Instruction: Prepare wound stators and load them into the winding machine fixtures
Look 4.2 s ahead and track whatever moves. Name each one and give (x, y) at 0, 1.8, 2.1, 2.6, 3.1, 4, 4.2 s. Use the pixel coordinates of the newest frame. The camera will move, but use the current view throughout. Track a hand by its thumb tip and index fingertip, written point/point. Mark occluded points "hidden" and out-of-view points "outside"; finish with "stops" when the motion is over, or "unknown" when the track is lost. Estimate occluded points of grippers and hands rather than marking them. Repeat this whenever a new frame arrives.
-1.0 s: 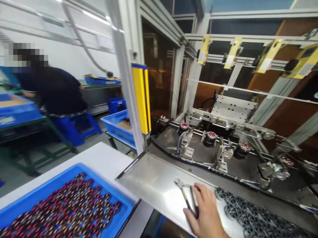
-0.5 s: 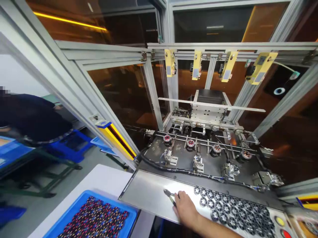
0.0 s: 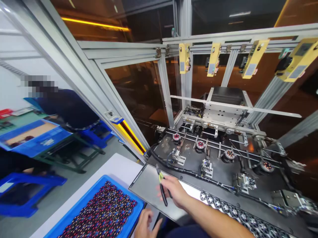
cutting pliers with green-black handles: (161, 182) (172, 161) (190, 157) (190, 157) (200, 180) (225, 169) (222, 172)
right hand: (160, 176)/(157, 181) (170, 157)/(169, 153) (190, 152)/(189, 152) (192, 151)/(190, 151) (206, 177)/(199, 174) (228, 164)/(222, 164) (226, 169)/(221, 168)

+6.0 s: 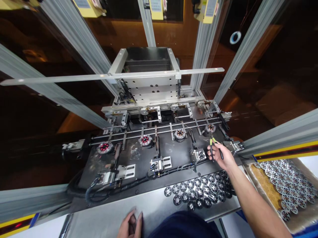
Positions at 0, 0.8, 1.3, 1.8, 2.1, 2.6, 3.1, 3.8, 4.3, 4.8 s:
cutting pliers with green-black handles: (213, 143) (143, 211) (148, 206) stops
red-wire wound stator: (104, 147) (104, 147) (104, 147) (104, 147) (104, 146) (106, 145) (104, 173) (101, 225) (98, 227) (98, 227)
red-wire wound stator: (145, 140) (145, 140) (145, 140) (145, 140) (144, 139) (142, 138) (122, 225) (116, 221) stops
right hand: (214, 143)/(211, 141) outside/(141, 219) (153, 229)/(151, 214) (146, 144)/(141, 138) (146, 144)/(142, 139) (137, 143)/(137, 138) (125, 233)/(121, 234) (161, 176)/(156, 173) (213, 131)/(211, 125) (210, 132)/(209, 128)

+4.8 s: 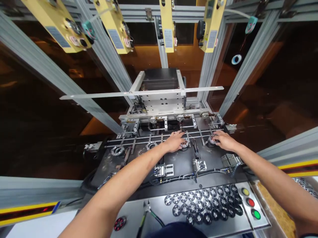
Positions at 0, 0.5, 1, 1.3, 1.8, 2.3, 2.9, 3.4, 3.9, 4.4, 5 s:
copper-wire wound stator: (184, 141) (184, 142) (152, 169) (121, 205) outside stops
copper-wire wound stator: (214, 139) (214, 140) (214, 138) (214, 137) (141, 228) outside hidden hidden hidden hidden hidden
left hand: (179, 148)/(184, 143) (183, 146)/(184, 144) (152, 175)/(151, 175) (125, 207)/(110, 222) outside outside outside outside outside outside outside
right hand: (213, 143)/(212, 139) (213, 142)/(212, 138) (214, 142)/(214, 139) (214, 137)/(215, 138) (162, 220)/(151, 223) outside outside outside outside outside outside

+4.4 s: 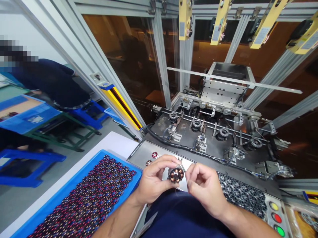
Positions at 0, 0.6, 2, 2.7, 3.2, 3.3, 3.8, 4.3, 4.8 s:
copper-wire wound stator: (176, 175) (175, 172) (154, 167) (156, 165) stops
bare dark stator core: hidden hidden hidden (204, 178) (192, 177) (185, 174) (178, 175) (177, 170) (172, 179)
left hand: (180, 187)/(177, 167) (177, 185)/(175, 163) (156, 173)/(154, 164) (156, 172)/(153, 167) (169, 172)/(169, 166) (174, 170)/(178, 163) (173, 175)/(180, 157) (173, 174)/(176, 164) (172, 189)/(178, 171)
right hand: (186, 185)/(193, 185) (188, 180)/(188, 187) (200, 189)/(202, 195) (202, 182)/(200, 178) (192, 179)/(190, 177) (186, 178)/(184, 172) (175, 182)/(175, 176) (181, 177)/(177, 168) (177, 186)/(172, 190)

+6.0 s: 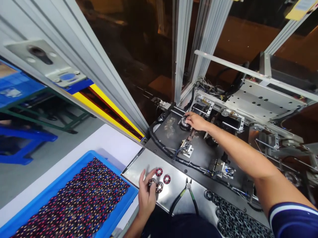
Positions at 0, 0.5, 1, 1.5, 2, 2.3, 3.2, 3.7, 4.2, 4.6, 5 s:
bare dark stator core: hidden hidden hidden hidden hidden hidden outside outside (217, 137) (215, 137) (214, 137)
left hand: (153, 181)/(145, 170) (153, 181)/(145, 170) (153, 180)/(145, 170) (151, 183)/(140, 172) (200, 219)/(205, 210) (204, 204)/(209, 201) outside outside/(228, 225) (189, 204)/(191, 194) (193, 202)/(195, 194) (190, 203)/(192, 195)
right hand: (183, 123)/(182, 119) (181, 123)/(182, 119) (184, 124)/(184, 120) (193, 130)/(186, 126) (225, 170)/(219, 154) outside outside outside (214, 140)/(212, 135) (213, 140)/(211, 136) (211, 141)/(211, 137)

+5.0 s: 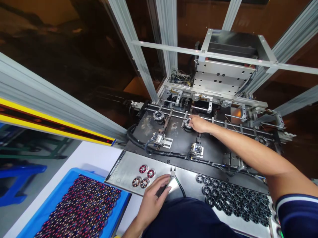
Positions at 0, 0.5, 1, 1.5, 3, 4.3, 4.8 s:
bare dark stator core: hidden hidden hidden (203, 204) outside (223, 132) (223, 132)
left hand: (169, 187)/(171, 179) (169, 198)/(171, 188) (199, 213)/(207, 202) (204, 211)/(201, 207) outside/(210, 228) (201, 201)/(201, 199) (199, 203)/(197, 196)
right hand: (186, 127)/(186, 123) (189, 127)/(188, 121) (197, 130)/(189, 122) (223, 219)/(216, 208) outside (222, 135)/(219, 131) (222, 135)/(220, 131)

